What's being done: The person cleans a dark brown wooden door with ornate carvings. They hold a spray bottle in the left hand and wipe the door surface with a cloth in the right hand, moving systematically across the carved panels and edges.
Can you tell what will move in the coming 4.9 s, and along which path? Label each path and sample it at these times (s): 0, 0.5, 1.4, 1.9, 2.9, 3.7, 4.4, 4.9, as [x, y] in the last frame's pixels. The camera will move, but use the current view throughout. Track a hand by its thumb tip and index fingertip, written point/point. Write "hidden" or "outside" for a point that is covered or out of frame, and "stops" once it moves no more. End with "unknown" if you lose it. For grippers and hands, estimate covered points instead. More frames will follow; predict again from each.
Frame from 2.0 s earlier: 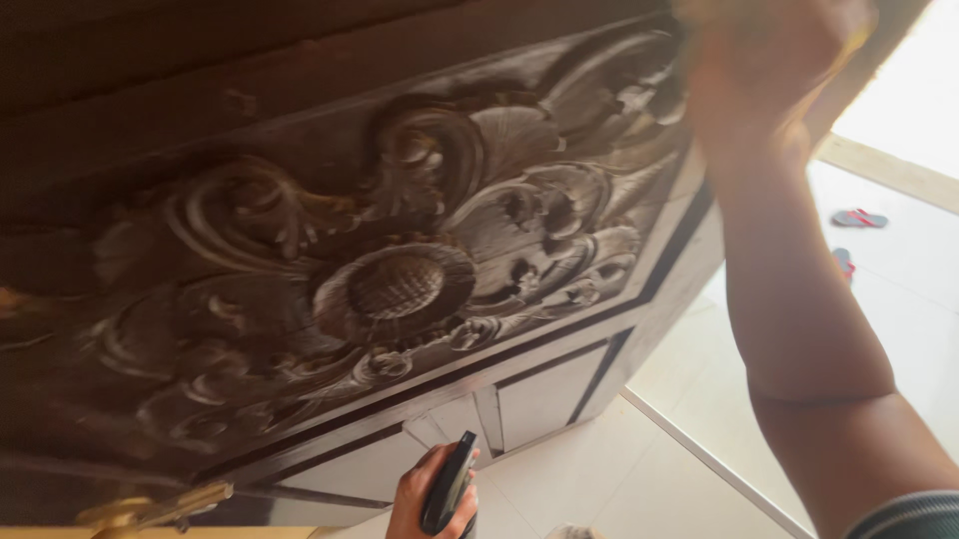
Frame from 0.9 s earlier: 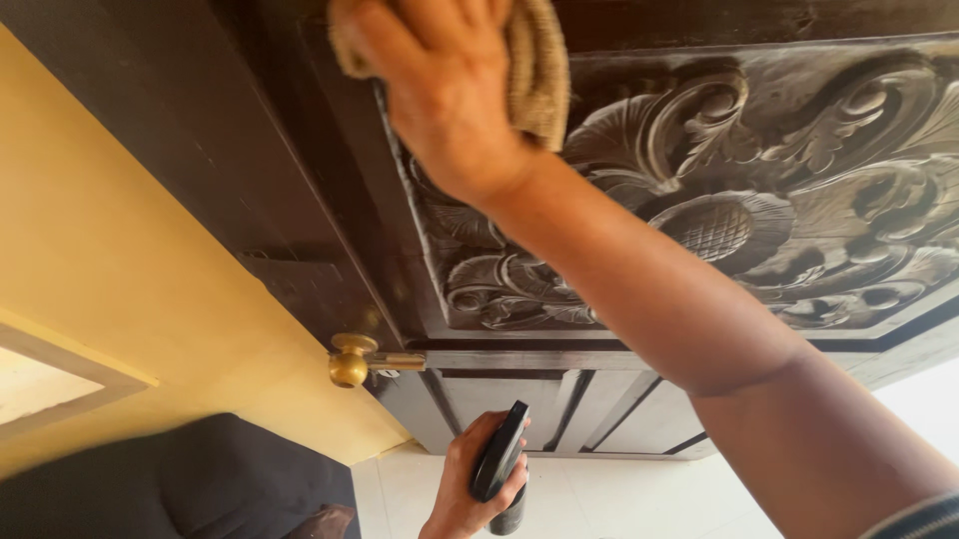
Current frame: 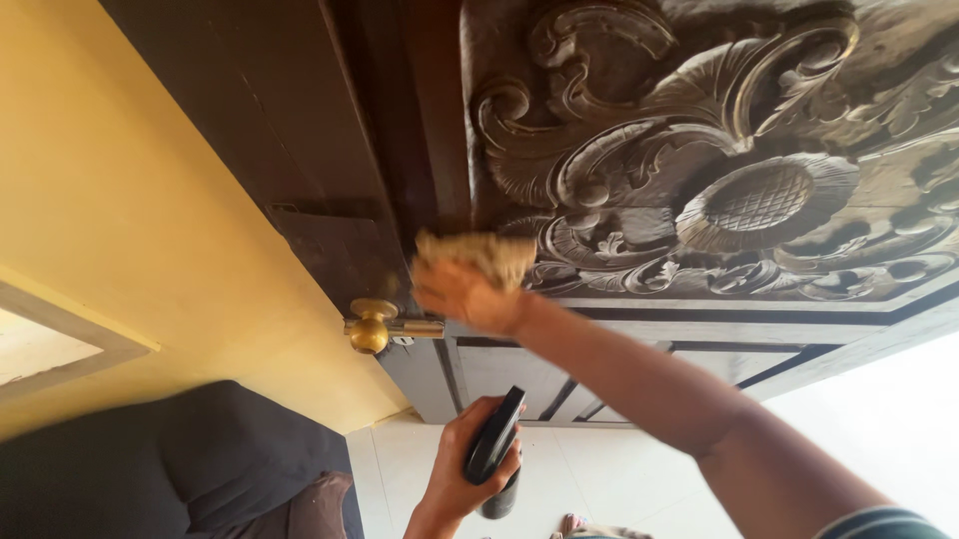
black spray bottle: [498, 449] [466, 455] [496, 427] [481, 436] [473, 430] [468, 437] [478, 446] [519, 444]
tan cleaning cloth: [479, 258] [478, 273] [570, 282] [542, 277] [518, 274] [502, 310] [556, 388] [535, 350]
left hand: [515, 450]/[518, 410] [484, 450]/[485, 411] [515, 430]/[519, 390] [497, 436]/[501, 396] [490, 428]/[494, 391] [485, 436]/[489, 396] [496, 440]/[500, 398] [537, 452]/[545, 407]
right hand: [443, 308]/[419, 297] [475, 301]/[450, 301] [567, 304]/[534, 294] [555, 286]/[529, 275] [506, 304]/[485, 284] [505, 338]/[490, 319] [537, 371]/[524, 360] [545, 364]/[537, 333]

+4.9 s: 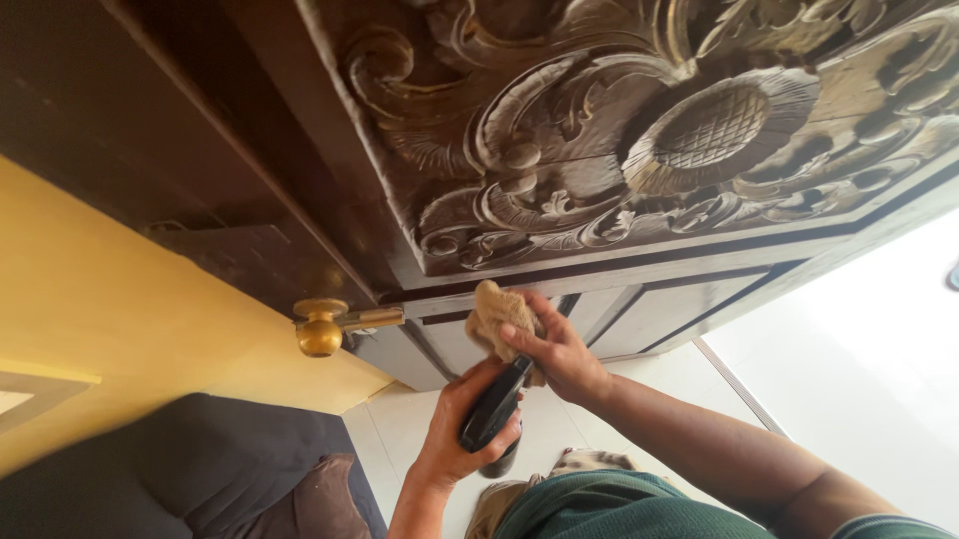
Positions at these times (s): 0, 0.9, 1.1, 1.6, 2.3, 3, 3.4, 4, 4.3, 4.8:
black spray bottle: [496, 415] [502, 412] [499, 405] [497, 399] [479, 413] [497, 408] [512, 399] [518, 395] [528, 386] [531, 389]
tan cleaning cloth: [501, 316] [580, 225] [594, 186] [591, 213] [560, 169] [556, 250] [671, 147] [783, 105] [723, 94] [771, 107]
left hand: [515, 420]/[518, 373] [522, 412]/[524, 365] [517, 407]/[519, 373] [514, 397]/[516, 356] [498, 411]/[494, 365] [511, 403]/[512, 346] [527, 396]/[531, 344] [533, 390]/[537, 342] [545, 383]/[549, 344] [547, 386]/[552, 348]
right hand: [511, 328]/[501, 297] [589, 261]/[570, 227] [614, 228]/[591, 204] [583, 255]/[586, 199] [557, 211]/[561, 152] [573, 269]/[556, 236] [652, 194]/[673, 147] [749, 158]/[759, 131] [708, 132]/[704, 108] [781, 146]/[741, 97]

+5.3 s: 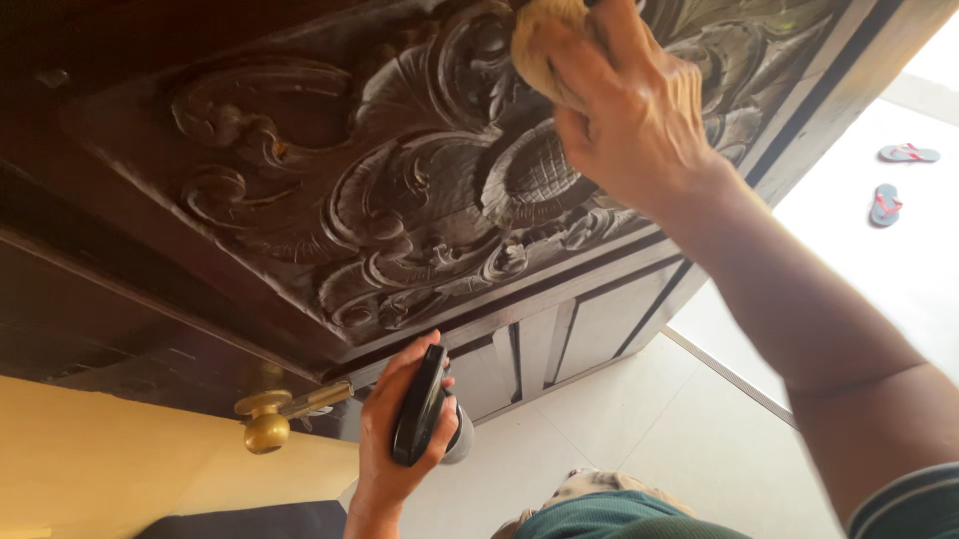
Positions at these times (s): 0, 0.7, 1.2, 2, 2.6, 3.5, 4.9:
black spray bottle: [429, 412] [427, 416] [416, 421] [381, 442] [371, 450] [382, 447] [535, 316]
tan cleaning cloth: [557, 45] [465, 154] [395, 32] [302, 141] [191, 174] [321, 260] [754, 9]
left hand: [447, 404]/[437, 354] [445, 414]/[439, 364] [432, 418]/[427, 372] [399, 430]/[385, 382] [387, 439]/[376, 393] [401, 439]/[388, 386] [565, 317]/[569, 249]
right hand: [572, 73]/[548, 25] [491, 165]/[465, 145] [391, 58]/[389, 38] [308, 166]/[256, 133] [220, 209]/[143, 164] [319, 302]/[273, 282] [791, 22]/outside

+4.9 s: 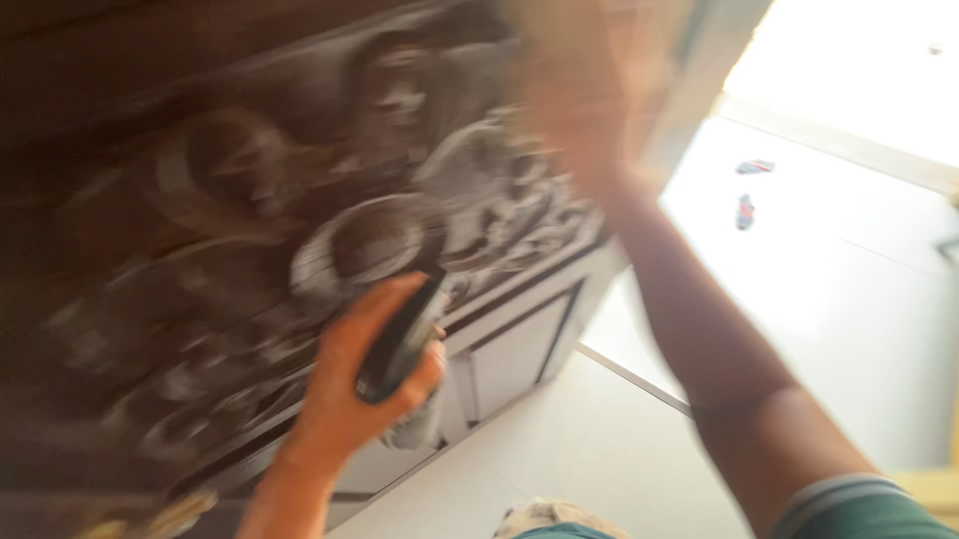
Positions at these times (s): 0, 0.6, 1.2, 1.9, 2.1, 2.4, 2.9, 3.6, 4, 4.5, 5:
black spray bottle: [405, 359] [435, 304] [440, 296] [414, 297] [406, 296] [398, 299] [377, 306] [385, 301] [380, 303] [369, 303] [367, 301]
tan cleaning cloth: [562, 60] [622, 11] [638, 65] [616, 59] [565, 174] [568, 129] [545, 104] [601, 75] [549, 178] [525, 114] [516, 230]
left hand: [434, 356]/[433, 288] [461, 285]/[467, 239] [470, 275]/[474, 232] [438, 280]/[443, 229] [429, 277]/[435, 227] [420, 278]/[421, 221] [395, 290]/[393, 231] [408, 290]/[411, 234] [402, 292]/[405, 233] [392, 293]/[393, 233] [388, 292]/[391, 234]
right hand: [596, 70]/outside [598, 82]/[555, 19] [636, 122]/[641, 32] [591, 128]/[625, 51] [554, 213]/[573, 142] [579, 192]/[573, 135] [552, 122]/[535, 120] [607, 106]/[593, 88] [539, 220]/[556, 163] [518, 178]/[548, 112] [531, 276]/[506, 228]

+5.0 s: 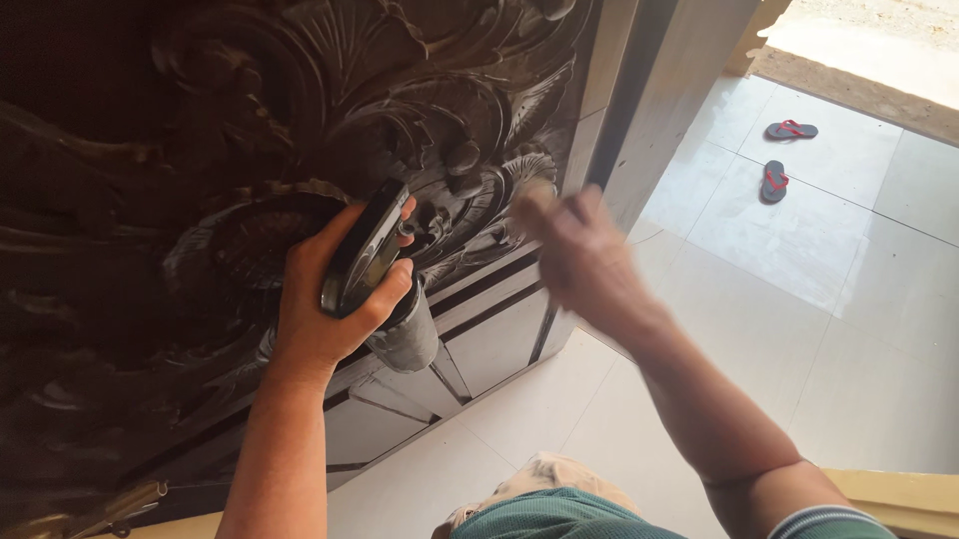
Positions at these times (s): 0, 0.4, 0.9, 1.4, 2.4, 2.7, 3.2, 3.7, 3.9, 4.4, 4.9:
black spray bottle: [382, 277] [392, 272] [396, 268] [431, 357] [405, 423] [412, 427] [402, 425] [409, 418] [409, 417] [411, 414] [367, 449]
tan cleaning cloth: [536, 207] [574, 154] [561, 205] [551, 226] [574, 302] [562, 269] [547, 284] [509, 307] [557, 277] [490, 294] [545, 258]
left hand: [405, 268]/[408, 206] [413, 265]/[418, 203] [419, 263]/[421, 199] [452, 354]/[454, 299] [427, 420]/[424, 373] [432, 422]/[430, 374] [423, 420]/[420, 374] [428, 414]/[425, 369] [428, 415]/[425, 368] [431, 409]/[428, 365] [383, 436]/[368, 397]
right hand: [551, 256]/[526, 204] [564, 201]/[583, 140] [567, 259]/[561, 208] [534, 265]/[548, 221] [577, 291]/[576, 265] [569, 269]/[590, 251] [553, 279]/[556, 268] [519, 295]/[521, 288] [580, 264]/[575, 253] [492, 314]/[489, 281] [540, 277]/[522, 266]

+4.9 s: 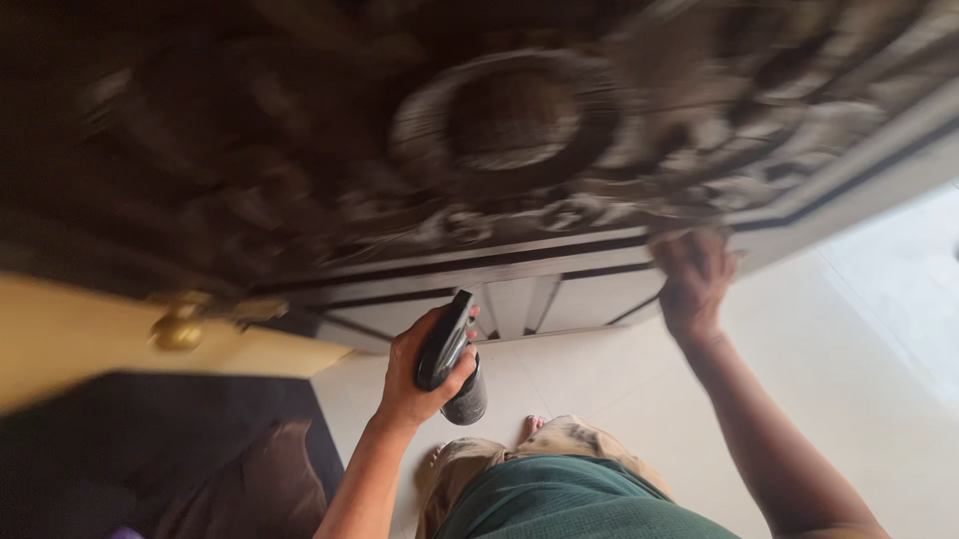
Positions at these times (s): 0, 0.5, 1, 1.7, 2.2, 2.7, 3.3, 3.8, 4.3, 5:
black spray bottle: [451, 356] [320, 412] [218, 406] [207, 415] [235, 393] [243, 387] [323, 366] [376, 359] [446, 330] [485, 331]
tan cleaning cloth: [686, 244] [407, 282] [394, 279] [457, 286] [389, 315] [474, 288] [496, 292] [543, 281] [582, 283] [618, 273]
left hand: [470, 351]/[468, 309] [334, 398]/[314, 354] [236, 395]/[233, 356] [223, 408]/[228, 370] [253, 385]/[260, 352] [260, 381]/[267, 347] [340, 360]/[350, 330] [394, 354]/[400, 328] [463, 330]/[472, 293] [501, 332]/[508, 298]
right hand: [668, 262]/[657, 243] [411, 308]/[374, 289] [406, 306]/[364, 299] [448, 269]/[490, 259] [417, 301]/[396, 295] [493, 268]/[476, 252] [508, 284]/[497, 283] [562, 262]/[547, 243] [606, 278]/[594, 269] [621, 291]/[661, 282]

